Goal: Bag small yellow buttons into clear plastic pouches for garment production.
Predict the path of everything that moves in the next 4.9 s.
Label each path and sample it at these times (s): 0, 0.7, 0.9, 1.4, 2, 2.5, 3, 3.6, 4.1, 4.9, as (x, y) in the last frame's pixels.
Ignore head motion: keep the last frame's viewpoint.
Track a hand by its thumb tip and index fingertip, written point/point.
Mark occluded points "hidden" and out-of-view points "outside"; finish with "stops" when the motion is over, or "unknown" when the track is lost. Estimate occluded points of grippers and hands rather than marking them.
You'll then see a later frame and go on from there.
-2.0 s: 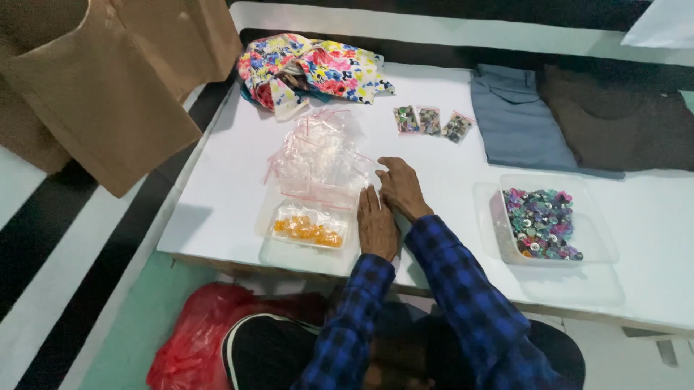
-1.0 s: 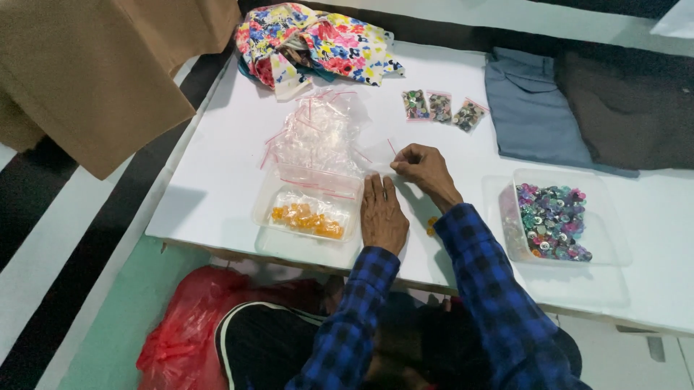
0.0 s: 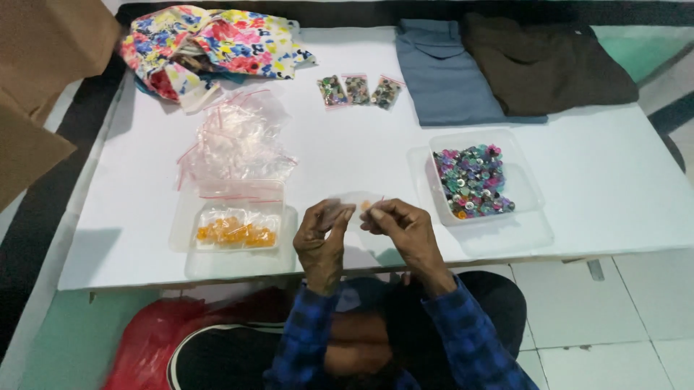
small clear zip pouch: (356, 207) (371, 235) (369, 239) (377, 247) (375, 270) (364, 294) (349, 262) (350, 239) (354, 232) (346, 226)
left hand: (350, 211)/(335, 198) (379, 244)/(378, 245) (363, 244)/(366, 243) (372, 273)/(377, 256) (379, 287)/(374, 277) (362, 310)/(359, 299) (336, 277)/(343, 258) (340, 245)/(341, 235) (347, 240)/(349, 226) (337, 226)/(339, 213)
right hand: (370, 210)/(366, 210) (387, 251)/(377, 236) (388, 255)/(382, 243) (398, 266)/(381, 257) (400, 297)/(380, 280) (385, 309)/(367, 299) (384, 222)/(385, 203) (381, 213)/(377, 204) (364, 230)/(352, 218) (377, 208)/(374, 196)

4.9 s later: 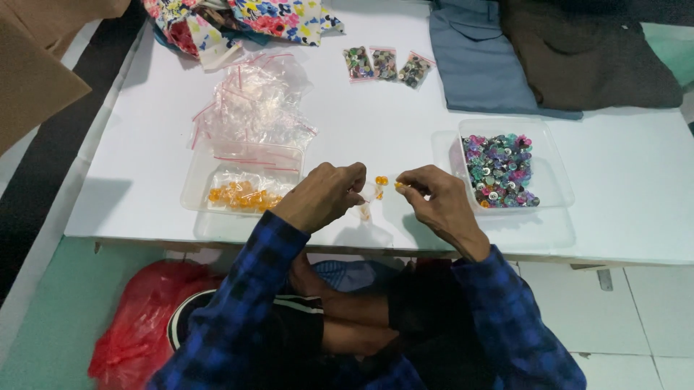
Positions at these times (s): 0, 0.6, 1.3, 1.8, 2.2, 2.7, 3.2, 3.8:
cluster of small yellow buttons: (381, 186) (364, 210) (356, 204) (360, 203) (357, 202) (364, 205) (365, 204) (369, 206)
left hand: (357, 203)/(360, 190) (359, 197)/(359, 183) (348, 191)/(350, 184) (354, 192)/(350, 185) (348, 190)/(348, 183) (357, 193)/(356, 190) (365, 195)/(357, 189) (365, 194)/(365, 187)
right hand: (399, 190)/(398, 177) (379, 188)/(367, 175) (386, 179)/(381, 173) (370, 181)/(362, 167) (377, 192)/(372, 185) (370, 179)/(366, 170) (373, 184)/(366, 177) (380, 193)/(372, 191)

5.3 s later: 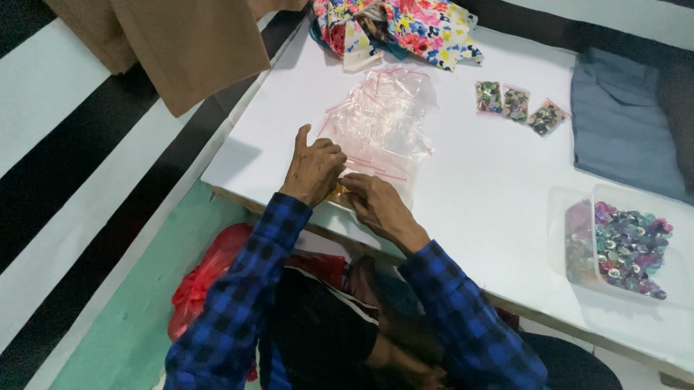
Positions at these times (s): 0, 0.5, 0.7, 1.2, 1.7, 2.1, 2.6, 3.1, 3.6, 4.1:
left hand: (343, 167)/(339, 167) (330, 190)/(331, 183) (332, 179)/(337, 179) (334, 197)/(336, 186) (335, 194)/(337, 184) (338, 197)/(343, 185) (425, 202)/(433, 197) (636, 241)/(665, 238) (626, 232)/(650, 218) (632, 243)/(640, 234)
right hand: (347, 196)/(336, 185) (345, 202)/(334, 188) (345, 194)/(341, 184) (354, 194)/(343, 183) (355, 194)/(349, 189) (356, 190)/(350, 190) (446, 199)/(445, 184) (659, 269)/(645, 257) (658, 252)/(645, 238) (673, 241)/(665, 232)

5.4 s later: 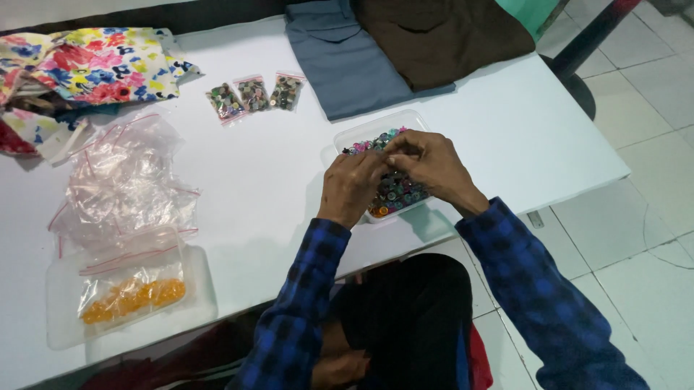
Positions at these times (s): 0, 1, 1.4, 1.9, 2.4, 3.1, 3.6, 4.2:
left hand: (384, 163)/(383, 161) (284, 232)/(281, 224) (290, 238)/(274, 217) (350, 214)/(348, 204) (384, 193)/(394, 184) (384, 193)/(392, 188) (378, 199)/(392, 186) (392, 182)/(393, 162)
right hand: (388, 159)/(384, 147) (289, 226)/(284, 216) (290, 230)/(286, 206) (434, 186)/(417, 191) (432, 175)/(402, 171) (426, 178)/(404, 181) (404, 194)/(394, 197) (404, 170)/(399, 177)

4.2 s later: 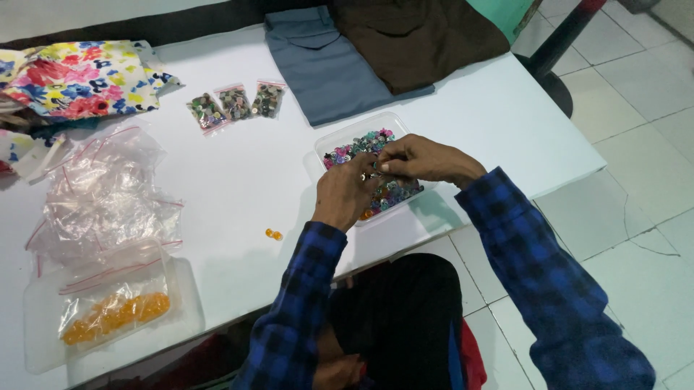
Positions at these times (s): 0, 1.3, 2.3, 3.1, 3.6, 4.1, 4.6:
left hand: (374, 182)/(374, 162) (372, 176)/(373, 169) (365, 169)/(368, 162) (355, 181)/(361, 171) (365, 186)/(364, 176) (365, 185)/(367, 175) (359, 183)/(361, 175)
right hand: (384, 169)/(381, 177) (374, 173)/(361, 171) (381, 170)/(378, 167) (382, 191)/(377, 191) (377, 176)/(376, 175) (370, 171)/(362, 173) (362, 178)/(358, 168)

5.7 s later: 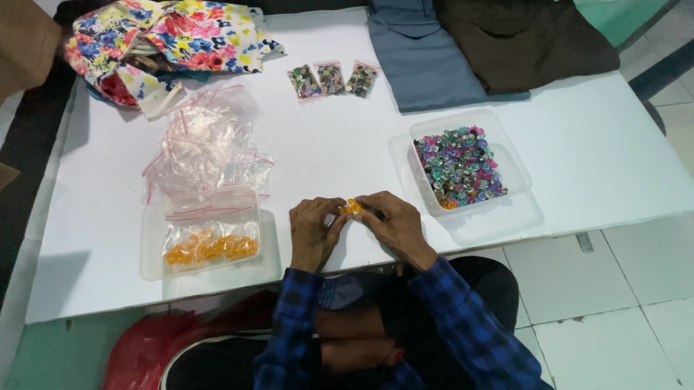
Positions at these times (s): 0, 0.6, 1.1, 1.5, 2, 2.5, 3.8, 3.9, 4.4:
left hand: (348, 215)/(344, 206) (354, 213)/(345, 194) (452, 192)/(459, 186) (446, 189)/(455, 187) (445, 189)/(453, 178) (466, 172)/(467, 162) (462, 174)/(469, 163) (463, 174)/(469, 161) (470, 175)/(474, 162)
right hand: (356, 214)/(357, 198) (400, 220)/(403, 198) (487, 194)/(464, 202) (488, 177)/(469, 179) (473, 186)/(466, 181) (486, 165)/(469, 151) (485, 165)/(468, 161) (486, 165)/(468, 160) (491, 159)/(473, 163)

